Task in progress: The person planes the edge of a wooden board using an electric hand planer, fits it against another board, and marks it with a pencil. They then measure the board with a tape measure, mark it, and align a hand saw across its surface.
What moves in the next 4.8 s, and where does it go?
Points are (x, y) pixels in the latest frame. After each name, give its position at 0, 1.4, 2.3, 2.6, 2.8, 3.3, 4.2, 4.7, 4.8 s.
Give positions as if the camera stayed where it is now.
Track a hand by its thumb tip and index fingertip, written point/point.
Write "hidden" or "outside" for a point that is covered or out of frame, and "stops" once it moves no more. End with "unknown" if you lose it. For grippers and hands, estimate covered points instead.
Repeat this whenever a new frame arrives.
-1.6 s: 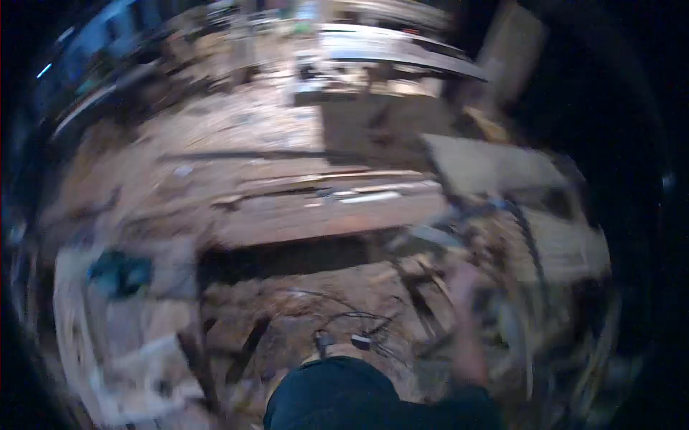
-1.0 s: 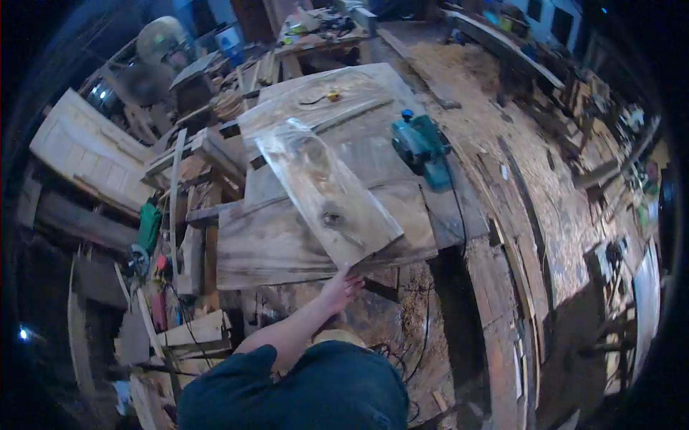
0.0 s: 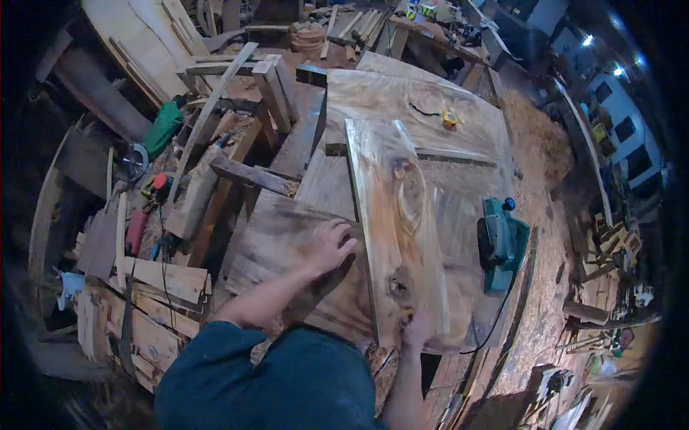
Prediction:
narrow knotted wooden board: (396, 226) (397, 216) (380, 208) (377, 201) (376, 201) (374, 206) (377, 207) (375, 214) (375, 215)
yellow pencil: (409, 316) (402, 310) (423, 264) (429, 250) (405, 248) (390, 252) (481, 247) hidden hidden
left hand: (353, 243)/(347, 228) (352, 193)/(346, 180) (293, 170)/(275, 155) (274, 182)/(267, 184) (274, 185)/(264, 187) (268, 192)/(262, 203) (281, 169)/(275, 169) (292, 168)/(282, 173) (290, 168)/(282, 174)
right hand: (416, 303)/(405, 308) (394, 300)/(410, 290) (455, 278)/(455, 255) (426, 246)/(427, 239) (398, 244)/(398, 240) (388, 246)/(389, 241) (475, 242)/(487, 237) (471, 243)/(478, 252) (470, 245)/(478, 253)

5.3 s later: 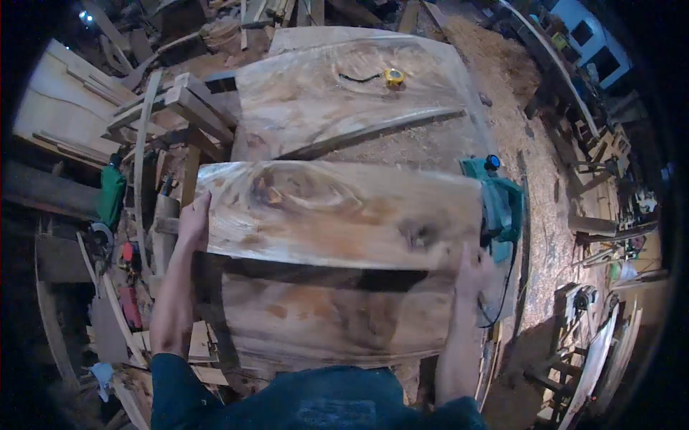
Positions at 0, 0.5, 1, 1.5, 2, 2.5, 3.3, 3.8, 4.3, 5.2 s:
narrow knotted wooden board: (339, 215) (342, 257) (357, 241) (349, 250) (322, 278) (256, 305) (268, 298) (312, 316) (323, 325) (323, 325)
yellow tape measure: (393, 77) (393, 77) (393, 77) (392, 172) (296, 375) (254, 407) (172, 302) (300, 333) outside outside
yellow pencil: hidden hidden (434, 292) (435, 302) hidden hidden (365, 258) (410, 341) hidden hidden
left hand: (210, 195)/(213, 204) (315, 109)/(312, 109) (398, 90)/(395, 70) (408, 188)/(398, 162) (302, 387)/(285, 374) (257, 414)/(250, 407) (176, 307)/(161, 302) (319, 352)/(294, 328) outside/(384, 420) outside/(409, 426)
right hand: (465, 246)/(475, 247) (405, 328)/(424, 317) (400, 296)/(426, 281) (404, 306)/(428, 290) (389, 363)/(400, 355) (339, 368)/(338, 359) (351, 276)/(365, 268) (393, 356)/(401, 346) (413, 428)/(402, 427) outside

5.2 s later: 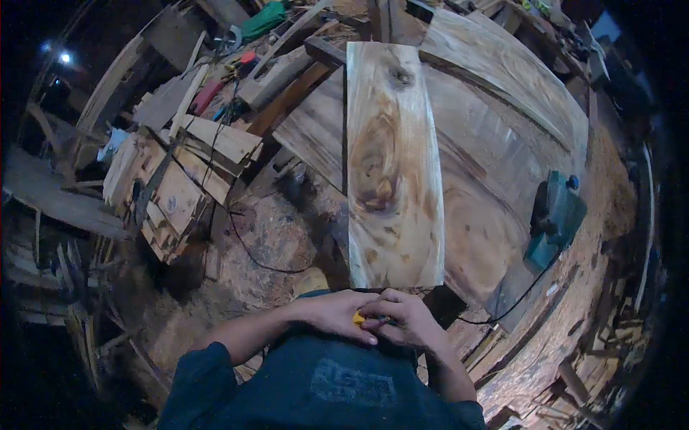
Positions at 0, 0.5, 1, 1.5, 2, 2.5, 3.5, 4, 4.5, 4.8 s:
narrow knotted wooden board: (395, 161) (395, 161) (395, 161) (395, 161) (391, 151) (391, 143) (387, 115) (385, 127) (390, 147) (390, 157)
yellow tape measure: (360, 318) (322, 265) (333, 269) (333, 270) (331, 169) (332, 70) (328, 72) (327, 71) (304, 223) (311, 240)
yellow pencil: hidden hidden hidden hidden hidden hidden (421, 109) (441, 155) hidden hidden
left hand: (371, 344)/(389, 313) (341, 263)/(338, 260) (347, 257)/(345, 253) (350, 258)/(345, 257) (353, 151)/(348, 150) (349, 61)/(345, 64) (345, 62)/(344, 67) (346, 59)/(346, 66) (331, 209)/(332, 219) (337, 221)/(338, 232)
right hand: (371, 325)/(366, 311) (450, 248)/(451, 253) (441, 251)/(442, 255) (443, 249)/(442, 253) (435, 246)/(442, 247) (438, 242)/(448, 248) (415, 105)/(414, 105) (450, 153)/(447, 149) (358, 271)/(395, 253) (352, 279)/(397, 254)

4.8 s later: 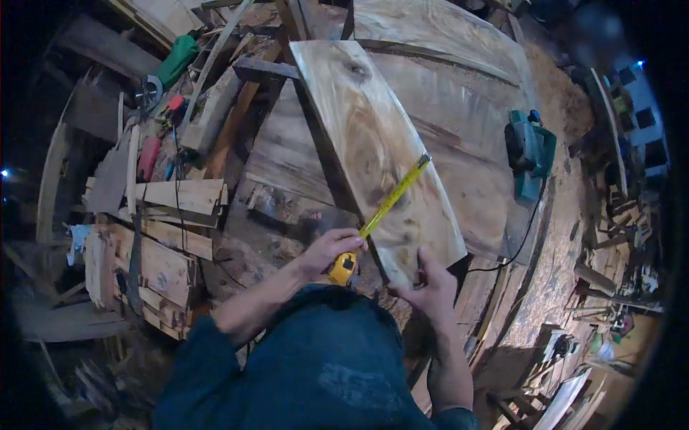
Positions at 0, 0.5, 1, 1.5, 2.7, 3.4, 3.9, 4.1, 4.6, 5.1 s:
narrow knotted wooden board: (379, 159) (424, 127) (440, 161) (432, 159) (432, 159) (432, 159) (442, 160) (437, 150) (366, 149) (365, 148)
yellow tape measure: (343, 269) (411, 250) (342, 250) (362, 242) (354, 235) (355, 234) (361, 233) (331, 231) (273, 254) (324, 258)
left hand: (361, 241)/(364, 250) (437, 212)/(445, 225) (367, 232)/(360, 240) (387, 232)/(381, 229) (378, 225)/(379, 218) (381, 225)/(378, 221) (385, 217)/(384, 219) (350, 201)/(350, 203) (284, 222)/(287, 223) (346, 235)/(339, 232)
right hand: (395, 286)/(424, 247) (465, 262)/(486, 233) (458, 266)/(453, 260) (468, 275)/(470, 273) (464, 242)/(464, 242) (465, 254)/(459, 259) (470, 266)/(468, 262) (460, 263)/(473, 254) (365, 277)/(360, 267) (443, 218)/(446, 214)

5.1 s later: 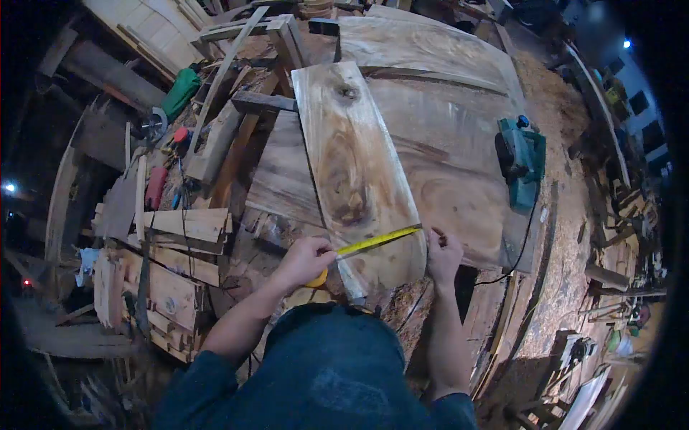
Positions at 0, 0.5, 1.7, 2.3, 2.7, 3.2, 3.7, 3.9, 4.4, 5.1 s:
yellow tape measure: (317, 276) (317, 277) (317, 278) (317, 278) (318, 279) (313, 269) (283, 104) (279, 103) stops
yellow pencil: hidden (411, 250) (356, 257) (357, 258) (356, 258) (408, 240) (382, 181) (367, 153) (312, 76) (306, 78)
left hand: (335, 254)/(330, 252) (332, 256)/(328, 259) (332, 255)/(327, 256) (332, 256)/(328, 256) (332, 256)/(327, 256) (333, 245)/(329, 248) (297, 89)/(295, 94) (294, 87)/(291, 92) stops
right hand: (432, 233)/(436, 229) (416, 237)/(408, 238) (346, 260)/(346, 254) (346, 260)/(347, 255) (347, 261)/(347, 255) (398, 239)/(397, 236) (375, 180)/(376, 178) (359, 152)/(360, 152) (305, 77)/(306, 75) (299, 80)/(301, 79)

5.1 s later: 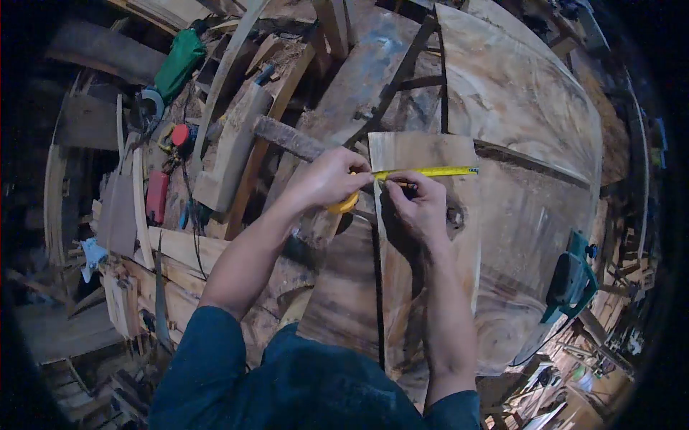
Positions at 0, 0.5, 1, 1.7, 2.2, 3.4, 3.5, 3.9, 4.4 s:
narrow knotted wooden board: (426, 258) (426, 258) (426, 258) (426, 258) (426, 258) (426, 258) (426, 258) (406, 275) (368, 232)
yellow tape measure: (343, 202) (343, 203) (343, 203) (380, 238) (409, 374) outside outside hidden hidden
left hand: (369, 179)/(365, 178) (369, 177)/(365, 174) (368, 178)/(364, 177) (407, 258)/(399, 211) (425, 374)/(425, 356) (422, 421)/(411, 415) (411, 411)/(400, 412) (380, 402)/(382, 396) (235, 315)/(231, 300)
right hand: (389, 183)/(392, 178) (391, 184)/(391, 180) (389, 187)/(391, 182) (470, 306)/(464, 300) (436, 387)/(439, 381) outside outside (453, 429)/(453, 424) (506, 350)/(509, 341)

